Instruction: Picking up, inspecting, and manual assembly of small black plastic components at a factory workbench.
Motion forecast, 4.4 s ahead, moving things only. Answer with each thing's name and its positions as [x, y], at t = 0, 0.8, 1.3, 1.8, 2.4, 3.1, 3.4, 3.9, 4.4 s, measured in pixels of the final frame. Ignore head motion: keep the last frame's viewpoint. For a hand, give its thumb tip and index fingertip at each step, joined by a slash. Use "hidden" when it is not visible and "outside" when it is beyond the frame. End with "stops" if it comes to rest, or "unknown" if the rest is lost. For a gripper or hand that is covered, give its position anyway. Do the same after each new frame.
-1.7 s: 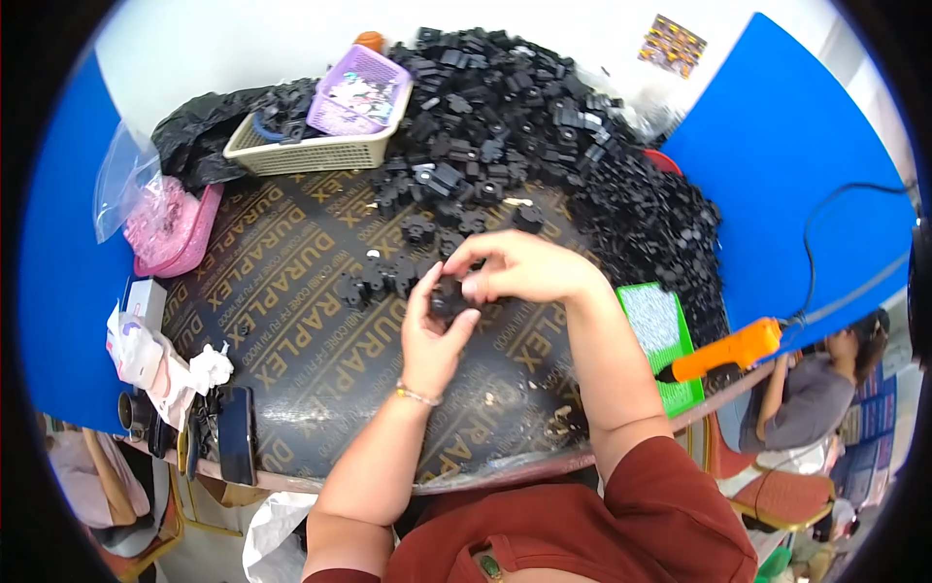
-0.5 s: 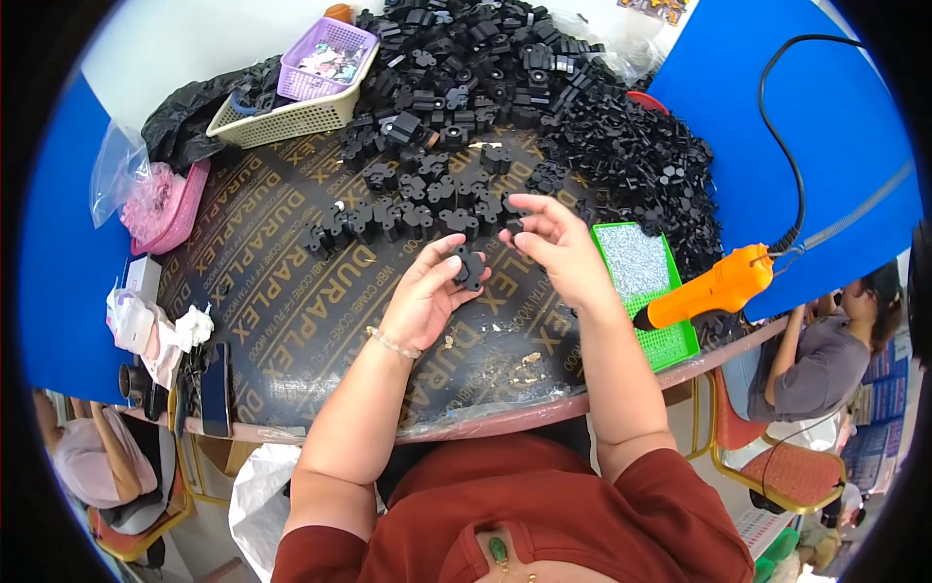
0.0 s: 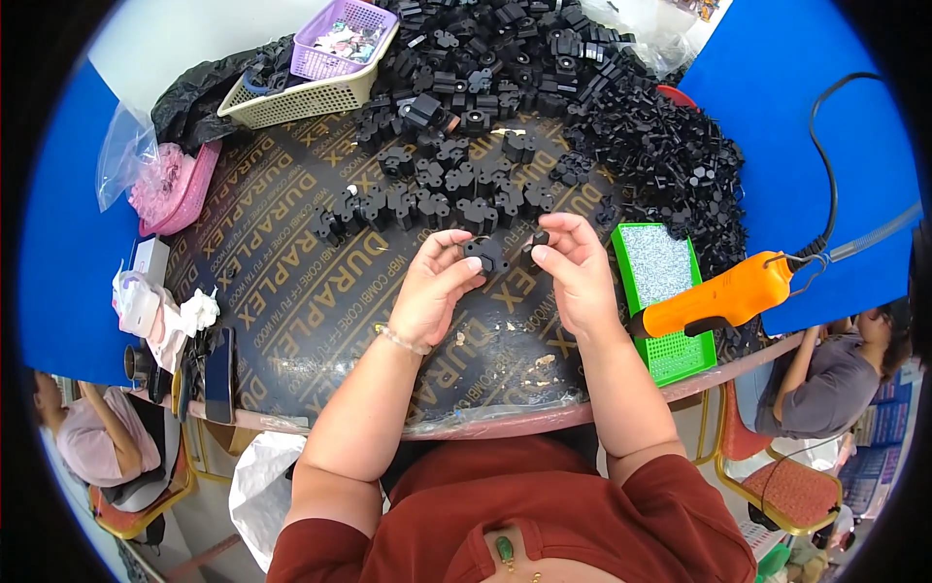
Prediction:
black plastic housing: [484, 257] [482, 252] [483, 254] [482, 252] [493, 253] [497, 257] [503, 254] [468, 220] [468, 220]
black plastic housing: [572, 169] [572, 169] [572, 169] [572, 169] [572, 169] [572, 169] [572, 169] [567, 170] [488, 182]
small black plastic insert: [537, 240] [504, 256] [501, 262] [500, 259] [493, 273] hidden hidden hidden hidden
left hand: [473, 260]/[468, 236] [487, 275]/[462, 248] [482, 275]/[460, 248] [485, 278]/[461, 249] [500, 288]/[471, 246] [498, 286]/[484, 231] [482, 268]/[474, 242] [470, 255]/[479, 244] [449, 245]/[455, 220]
right hand: [535, 245]/[542, 221] [522, 252]/[522, 245] [519, 256]/[519, 247] [517, 254]/[521, 247] [507, 284]/[509, 223] [510, 277]/[514, 230] [508, 266]/[506, 239] [555, 197]/[566, 164] [494, 209]/[487, 166]

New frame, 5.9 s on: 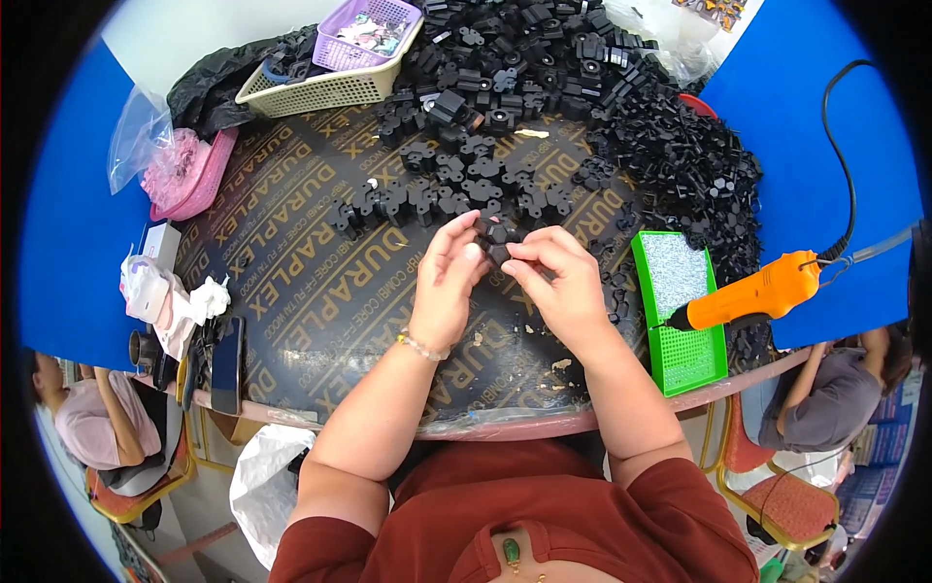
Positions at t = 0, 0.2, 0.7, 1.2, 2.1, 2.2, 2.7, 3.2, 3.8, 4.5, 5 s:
black plastic housing: [497, 238] [496, 241] [441, 236] [395, 233] stops
black plastic housing: hidden hidden [417, 152] [415, 151] [506, 254] [506, 251] [496, 248] [504, 258] [504, 257] [381, 253] [376, 249]
small black plastic insert: hidden hidden hidden hidden [572, 240] [566, 234] [526, 240] [523, 255] hidden hidden hidden
left hand: [490, 255]/[474, 216] [493, 262]/[477, 220] [404, 272]/[408, 241] [408, 165]/[416, 139] [484, 255]/[494, 224] [489, 263]/[490, 229] [499, 282]/[491, 220] [501, 282]/[502, 233] [507, 289]/[502, 222] [378, 265]/[370, 227] [366, 210]/[349, 194]
right hand: [509, 267]/[510, 252] [496, 274]/[517, 223] [487, 289]/[493, 243] [612, 219]/[614, 206] [566, 252]/[573, 234] [564, 240]/[569, 223] [549, 235]/[546, 220] [545, 248]/[533, 221] [521, 284]/[515, 242] [547, 248]/[556, 213] [601, 237]/[605, 214]

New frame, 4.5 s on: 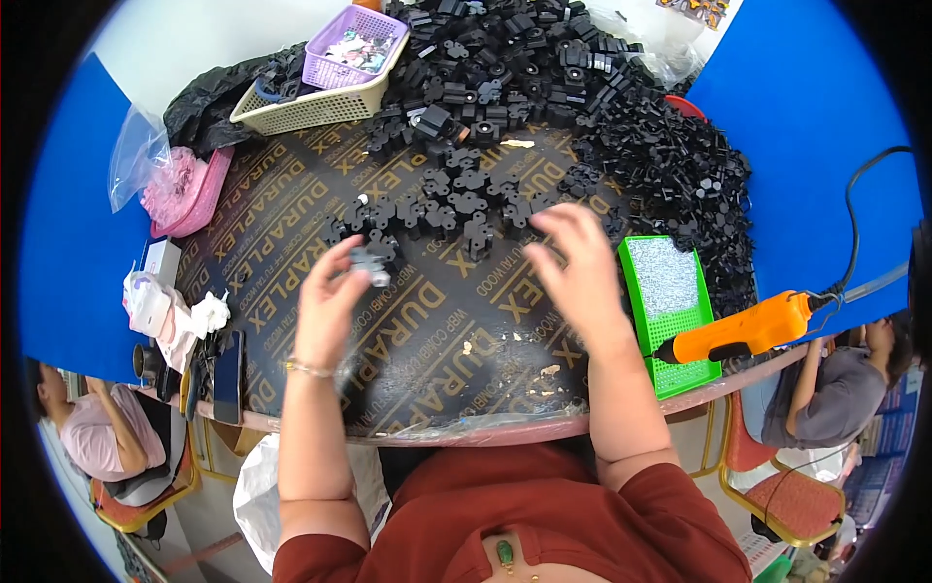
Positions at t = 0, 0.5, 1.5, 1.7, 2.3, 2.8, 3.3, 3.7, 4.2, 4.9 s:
black plastic housing: [370, 267] [365, 262] [355, 254] stops
black plastic housing: hidden hidden [450, 244] [450, 261] [462, 263] [475, 286] [485, 294] [424, 279] [331, 259] [331, 259]
small black plastic insert: hidden hidden [562, 220] [531, 236] [498, 275] [492, 293] hidden hidden hidden hidden
left hand: [368, 278]/[359, 242] [356, 224]/[340, 210] [440, 241]/[460, 216] [453, 272]/[451, 229] [440, 263]/[449, 236] [460, 280]/[469, 255] [468, 288]/[470, 266] [404, 268]/[408, 254] [335, 208]/[322, 175] [386, 152]/[375, 122]
right hand: [531, 256]/[539, 222] [589, 242]/[592, 220] [568, 226]/[567, 207] [537, 238]/[534, 221] [521, 271]/[511, 267] [507, 289]/[499, 279] [508, 299]/[491, 253] [490, 307]/[471, 263] [573, 211]/[582, 174] [586, 225]/[590, 217]

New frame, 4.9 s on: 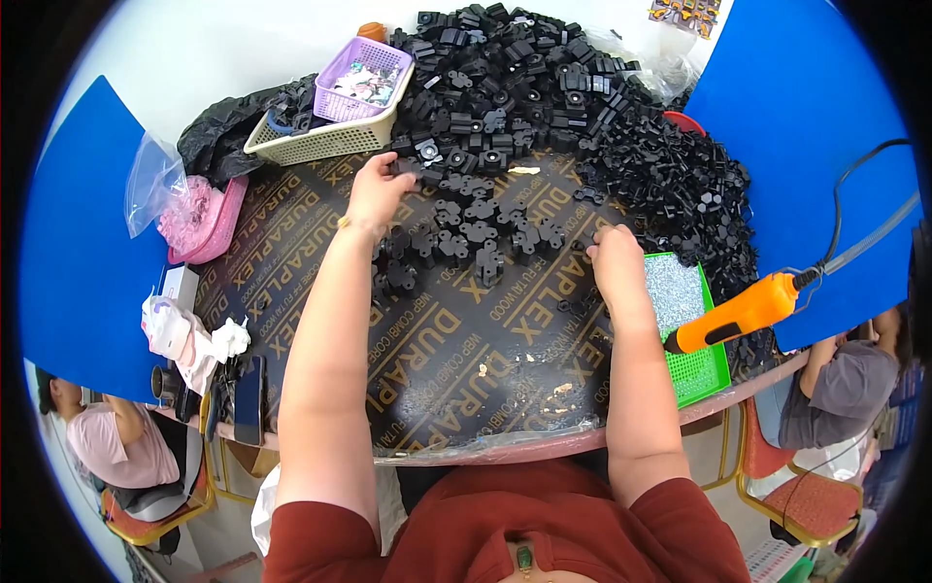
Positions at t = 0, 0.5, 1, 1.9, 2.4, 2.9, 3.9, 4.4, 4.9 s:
black plastic housing: [406, 171] [472, 282] [461, 281] [334, 268] [334, 268] [334, 268] [334, 268] [334, 268] hidden
black plastic housing: hidden hidden hidden hidden hidden [458, 248] [471, 295] [419, 327] [329, 290]
small black plastic insert: [594, 242] [501, 276] [473, 289] hidden hidden hidden hidden hidden hidden
small black plastic insert: hidden hidden hidden hidden [577, 224] [539, 253] [493, 292] hidden hidden
left hand: [399, 184]/[387, 155] [447, 278]/[449, 252] [458, 291]/[449, 258] [313, 272]/[316, 242] [429, 187]/[442, 163] [461, 267]/[442, 238] [482, 323]/[461, 300] [425, 336]/[426, 286] [328, 304]/[322, 266]
right hand: [593, 247]/[596, 239] [513, 271]/[505, 256] [480, 308]/[481, 278] [585, 257]/[587, 248] [586, 224]/[588, 222] [550, 249]/[542, 233] [499, 300]/[498, 265] [521, 314]/[509, 258] [585, 311]/[582, 284]

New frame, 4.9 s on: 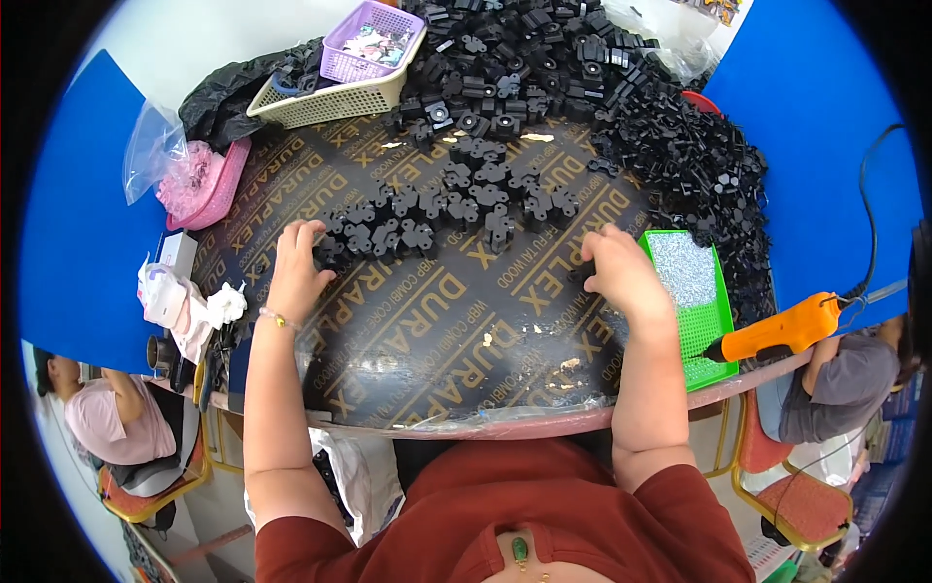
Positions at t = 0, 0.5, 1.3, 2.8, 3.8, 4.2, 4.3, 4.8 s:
black plastic housing: hidden [418, 122] [496, 266] [351, 269] stops
black plastic housing: hidden hidden hidden hidden [473, 164] [481, 256] [483, 257] [469, 271]
small black plastic insert: [582, 271] [554, 238] [518, 262] hidden hidden hidden hidden hidden
small black plastic insert: hidden hidden hidden hidden [561, 225] [502, 256] [499, 258] hidden
left hand: [326, 269]/[321, 229] [433, 137]/[406, 115] [487, 288]/[483, 241] [364, 270]/[346, 247] [454, 165]/[462, 157] [465, 260]/[468, 242] [470, 267]/[471, 248] [465, 288]/[450, 247]
right hand: [593, 284]/[591, 256] [564, 249]/[557, 233] [533, 256]/[519, 237] [586, 271]/[581, 251] [572, 227]/[567, 217] [514, 258]/[503, 236] [509, 260]/[498, 236] [502, 277]/[505, 253]

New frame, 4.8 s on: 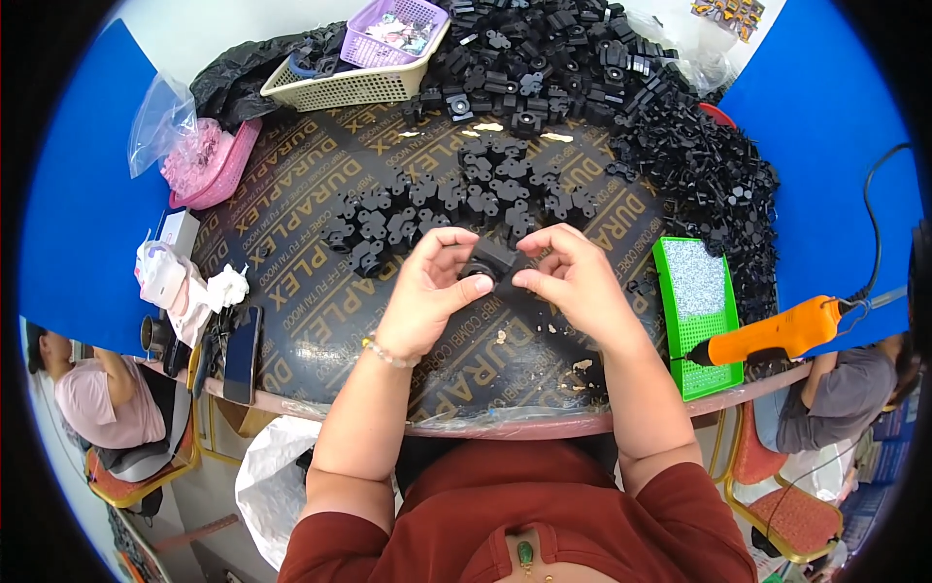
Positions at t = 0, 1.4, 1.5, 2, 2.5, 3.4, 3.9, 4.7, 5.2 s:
black plastic housing: [491, 265] hidden hidden [392, 264] [392, 264] [392, 264] [392, 264] [392, 264] hidden
black plastic housing: hidden [439, 116] [437, 118] [503, 235] [512, 251] [515, 243] [527, 259] [483, 264] [433, 257]
small black plastic insert: hidden hidden hidden [587, 222] [552, 240] [536, 250] [543, 259] hidden hidden
left hand: [487, 282]/[473, 240] [428, 117]/[428, 98] [416, 122]/[430, 101] [483, 231]/[500, 211] [495, 249]/[505, 216] [514, 252]/[506, 208] [515, 257]/[520, 229] [476, 289]/[488, 251] [443, 288]/[431, 216]
right hand: [524, 273]/[528, 250] [634, 284]/[640, 270] [623, 283]/[628, 264] [582, 232]/[583, 210] [559, 246]/[555, 209] [540, 264]/[537, 227] [552, 261]/[553, 231] [597, 218]/[610, 194] unknown

